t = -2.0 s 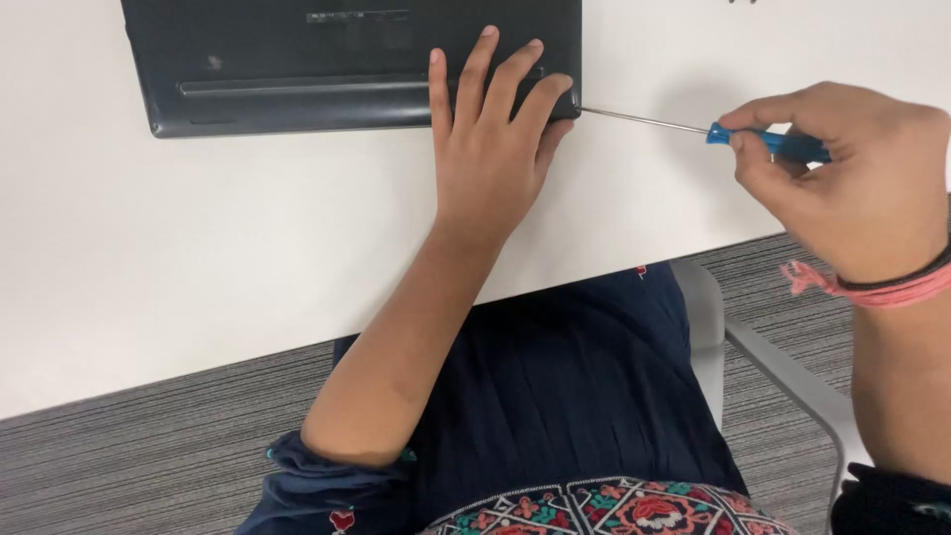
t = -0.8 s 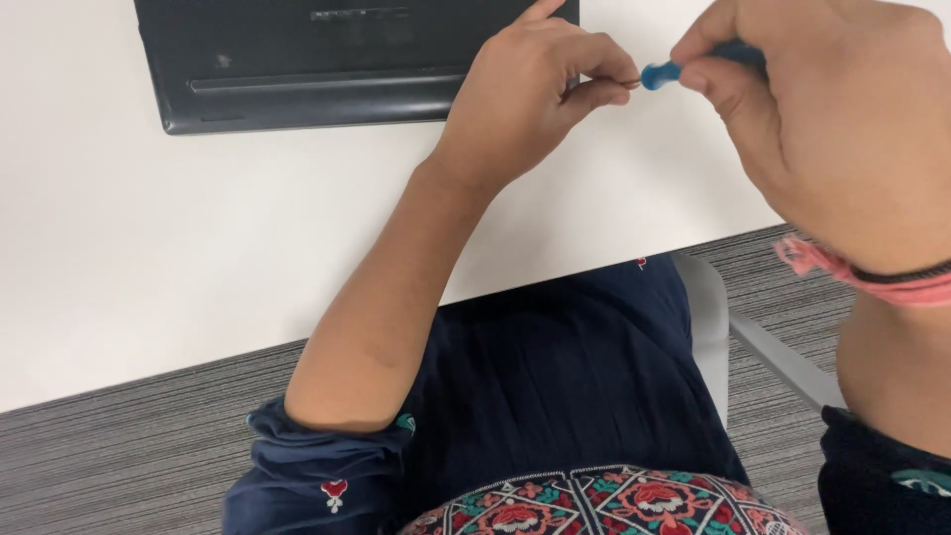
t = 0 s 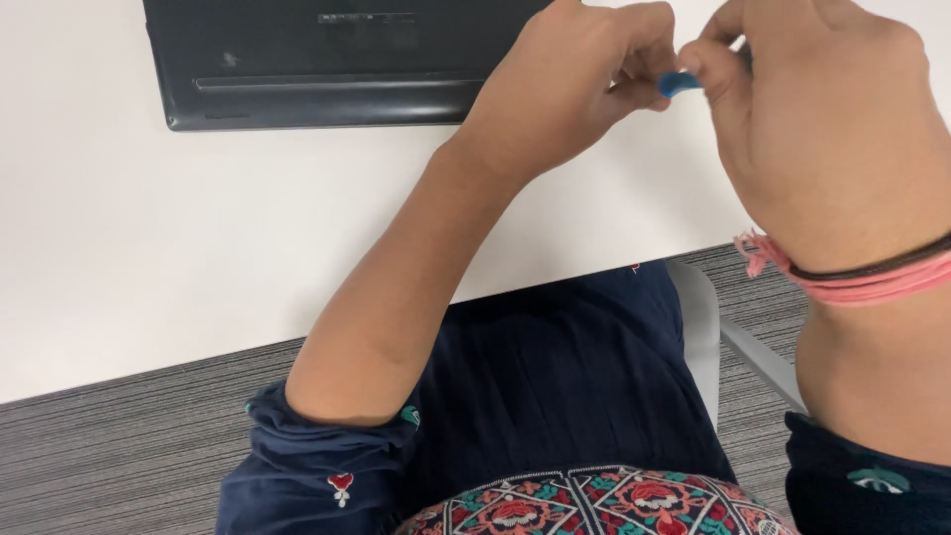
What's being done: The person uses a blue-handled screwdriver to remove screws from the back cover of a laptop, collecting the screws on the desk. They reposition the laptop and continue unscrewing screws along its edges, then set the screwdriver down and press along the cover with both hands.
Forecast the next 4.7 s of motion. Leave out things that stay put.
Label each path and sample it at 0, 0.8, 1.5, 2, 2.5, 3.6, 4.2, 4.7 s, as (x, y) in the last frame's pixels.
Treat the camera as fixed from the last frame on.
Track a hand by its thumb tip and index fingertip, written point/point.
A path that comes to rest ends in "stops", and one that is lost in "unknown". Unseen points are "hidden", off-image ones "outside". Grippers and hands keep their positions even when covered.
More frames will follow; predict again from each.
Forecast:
blue-handled screwdriver: (670, 85) (655, 76) (646, 82) (652, 83) (636, 87) (631, 80) (642, 88) (638, 69)
left hand: (667, 91)/(658, 68) (676, 111)/(663, 52) (656, 95)/(670, 37) (646, 96)/outside (631, 102)/outside (650, 100)/outside (648, 101)/outside (644, 78)/outside
right hand: (724, 91)/(750, 74) (736, 79)/(718, 117) (774, 27)/(693, 80) (756, 14)/(707, 95) (829, 26)/(763, 107) outside/(737, 67) outside/(713, 69) outside/(718, 67)

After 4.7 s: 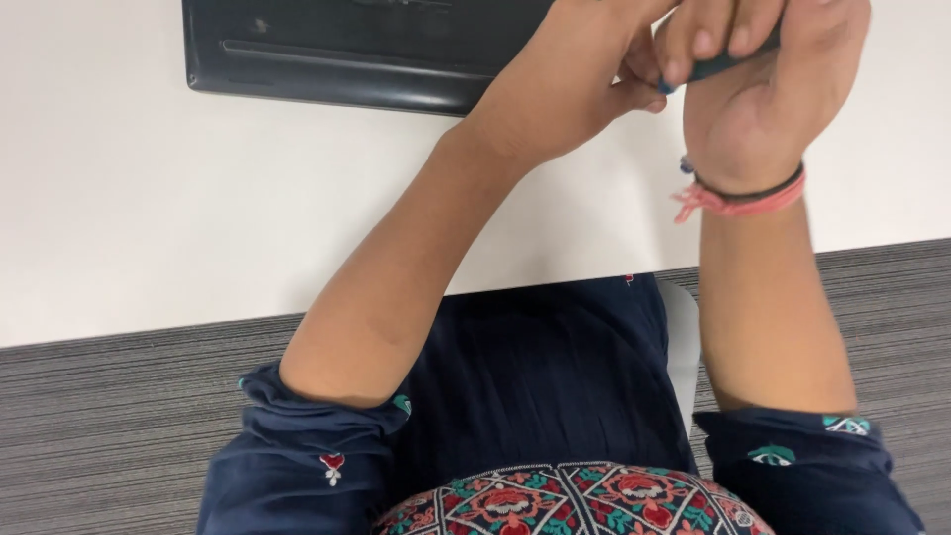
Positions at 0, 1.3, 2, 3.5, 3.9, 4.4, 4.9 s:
blue-handled screwdriver: (669, 85) (735, 114) (705, 123) (653, 111) (659, 118) (644, 129) (646, 117)
left hand: (669, 94)/(700, 3) (564, 143)/(579, 73) (565, 143)/(568, 93) (565, 141)/(558, 92) stops
right hand: (819, 16)/(749, 89) outside/(840, 133) (898, 90)/(809, 130) (708, 135)/(678, 117) (678, 131)/(681, 108) (681, 145)/(646, 124) (661, 147)/(628, 110)

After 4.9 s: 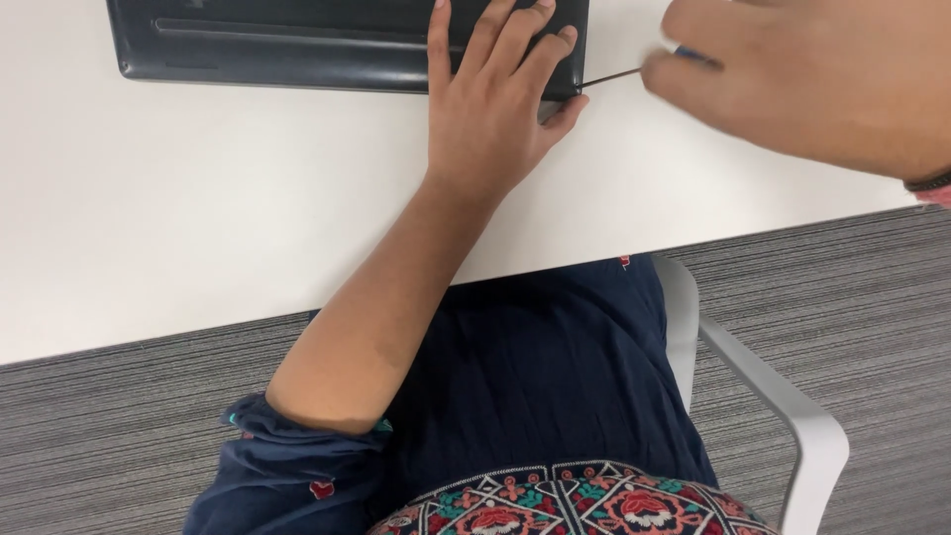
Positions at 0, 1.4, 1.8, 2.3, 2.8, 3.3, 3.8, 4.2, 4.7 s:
blue-handled screwdriver: (678, 58) (725, 87) (724, 88) (675, 76) (715, 72) (716, 74) (714, 76) (682, 60) (717, 55)
right hand: (696, 93)/(656, 50) (725, 103)/(722, 73) (726, 106)/(718, 79) (674, 100)/(740, 53) (710, 85)/(754, 84) (710, 88)/(757, 92) (708, 90)/(751, 91) (715, 102)/(711, 82) (717, 100)/(804, 124)

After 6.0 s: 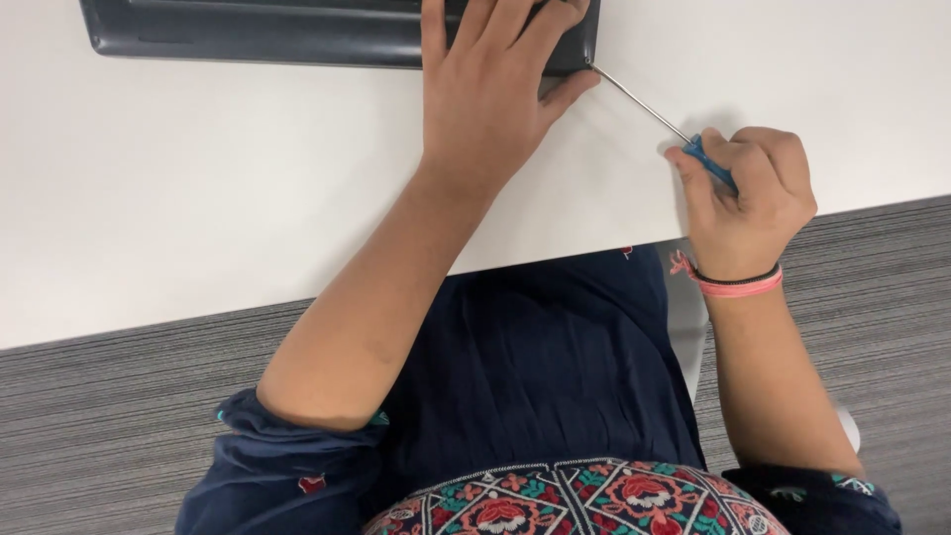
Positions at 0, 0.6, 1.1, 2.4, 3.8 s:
blue-handled screwdriver: (685, 140) (709, 128) (691, 140) (697, 120) (728, 125)
left hand: (586, 82)/(573, 9) (597, 80)/(584, 11) (597, 79)/(584, 8) (601, 63)/outside (599, 82)/(590, 13)
right hand: (676, 161)/(708, 162) (719, 130)/(752, 149) (679, 152)/(710, 153) (682, 123)/(721, 125) (741, 137)/(749, 111)

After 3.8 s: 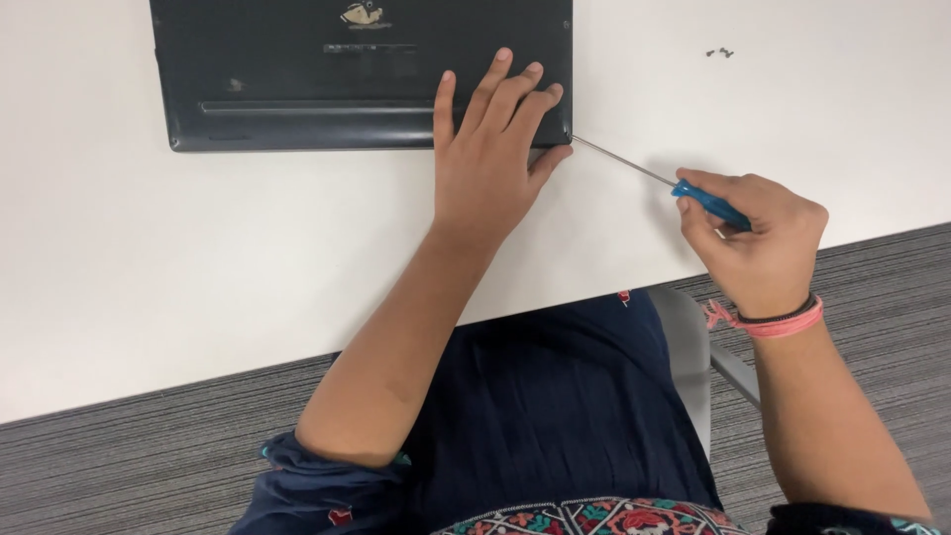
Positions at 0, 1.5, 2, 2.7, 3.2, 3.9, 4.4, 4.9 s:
blue-handled screwdriver: (675, 186) (675, 180) (678, 174) (673, 180) (672, 178) (656, 138) (660, 152) (661, 158)
right hand: (686, 195)/(690, 175) (688, 185)/(686, 162) (694, 183)/(690, 163) (688, 185)/(684, 163) (687, 185)/(683, 163) (670, 154)/(652, 122) (681, 170)/(661, 134) (686, 178)/(664, 144)

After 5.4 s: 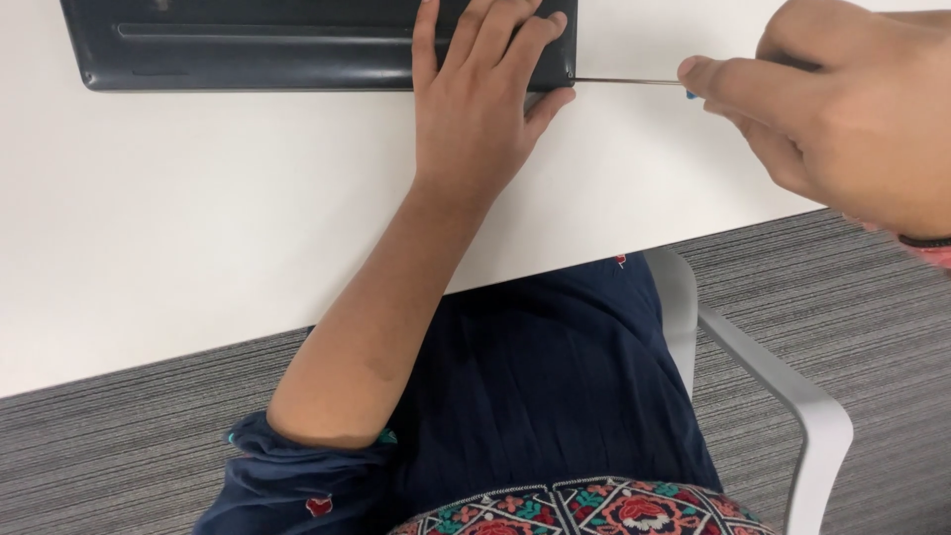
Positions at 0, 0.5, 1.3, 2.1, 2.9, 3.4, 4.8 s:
blue-handled screwdriver: (691, 88) (695, 84) (684, 44) (680, 38) (665, 33) (678, 22) (710, 57)
left hand: (569, 93)/(554, 29) (564, 94)/(556, 26) (572, 91)/(559, 23) (674, 60)/(649, 49) (674, 62)/(670, 2) (667, 45)/(675, 7) (561, 100)/(565, 46)
right hand: (720, 105)/(692, 62) (721, 108)/(697, 66) (695, 17)/(708, 29) (672, 59)/(702, 53) (841, 60)/(833, 40) (698, 56)/(673, 21) (705, 65)/(723, 42)

